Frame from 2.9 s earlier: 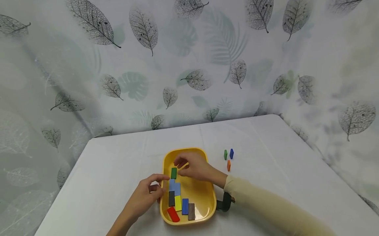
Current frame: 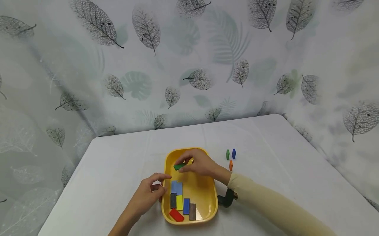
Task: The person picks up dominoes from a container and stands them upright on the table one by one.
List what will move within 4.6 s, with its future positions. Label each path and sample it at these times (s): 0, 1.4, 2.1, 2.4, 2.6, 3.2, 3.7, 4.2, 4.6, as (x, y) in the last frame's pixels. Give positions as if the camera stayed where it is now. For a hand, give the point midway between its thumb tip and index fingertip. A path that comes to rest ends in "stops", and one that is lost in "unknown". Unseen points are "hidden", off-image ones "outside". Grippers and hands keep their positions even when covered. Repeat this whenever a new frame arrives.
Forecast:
green domino: (179, 167) (196, 157) (216, 149) (221, 148) (225, 149) (233, 152) (237, 156) (238, 159) (237, 161)
right hand: (179, 168) (197, 157) (216, 150) (222, 150) (226, 151) (234, 153) (237, 156) (239, 160) (238, 161)

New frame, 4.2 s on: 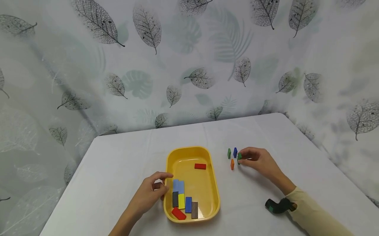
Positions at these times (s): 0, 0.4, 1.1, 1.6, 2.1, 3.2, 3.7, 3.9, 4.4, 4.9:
right hand: (240, 159) (239, 160) (239, 160) (233, 157) (193, 172) (176, 178) (180, 182) (181, 184) (180, 186) (179, 187)

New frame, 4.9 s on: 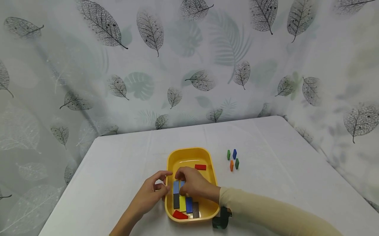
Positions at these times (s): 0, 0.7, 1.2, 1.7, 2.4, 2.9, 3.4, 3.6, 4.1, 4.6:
light blue domino: (182, 185) (182, 184) (182, 184) hidden hidden hidden (186, 173) (190, 173) (191, 171) (209, 166)
right hand: (179, 187) (180, 187) (181, 187) (182, 185) (181, 180) (183, 179) (185, 175) (186, 174) (191, 172) (210, 167)

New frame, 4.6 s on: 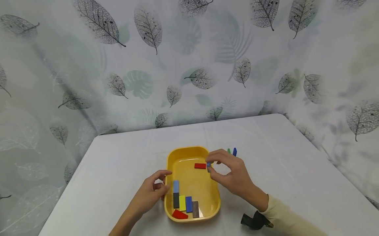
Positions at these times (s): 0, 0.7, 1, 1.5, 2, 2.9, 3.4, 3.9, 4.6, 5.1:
light blue domino: (208, 166) (233, 167) (238, 169) (236, 174) (235, 176) stops
right hand: (209, 166) (235, 168) (241, 170) (240, 174) (237, 177) (235, 174) (203, 178) (175, 183) (175, 188) (175, 190)

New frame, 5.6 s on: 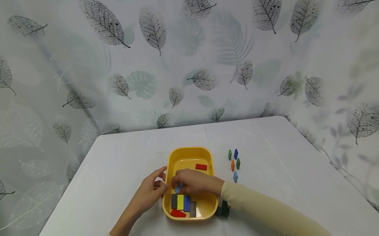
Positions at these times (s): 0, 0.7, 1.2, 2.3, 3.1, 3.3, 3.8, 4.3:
light blue domino: (178, 188) (177, 188) (176, 185) (190, 174) (213, 164) (218, 163) (229, 162) (238, 164)
right hand: (177, 192) (175, 191) (175, 188) (191, 177) (213, 166) (218, 165) (229, 163) (238, 164)

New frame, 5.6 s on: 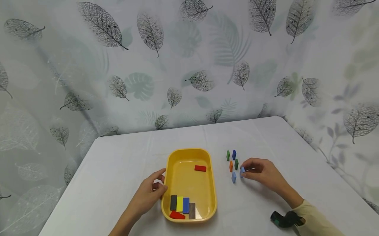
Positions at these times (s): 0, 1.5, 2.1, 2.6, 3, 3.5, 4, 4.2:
right hand: (243, 172) (242, 174) (244, 170) (221, 171) (199, 182) (184, 188) (174, 195) (174, 195)

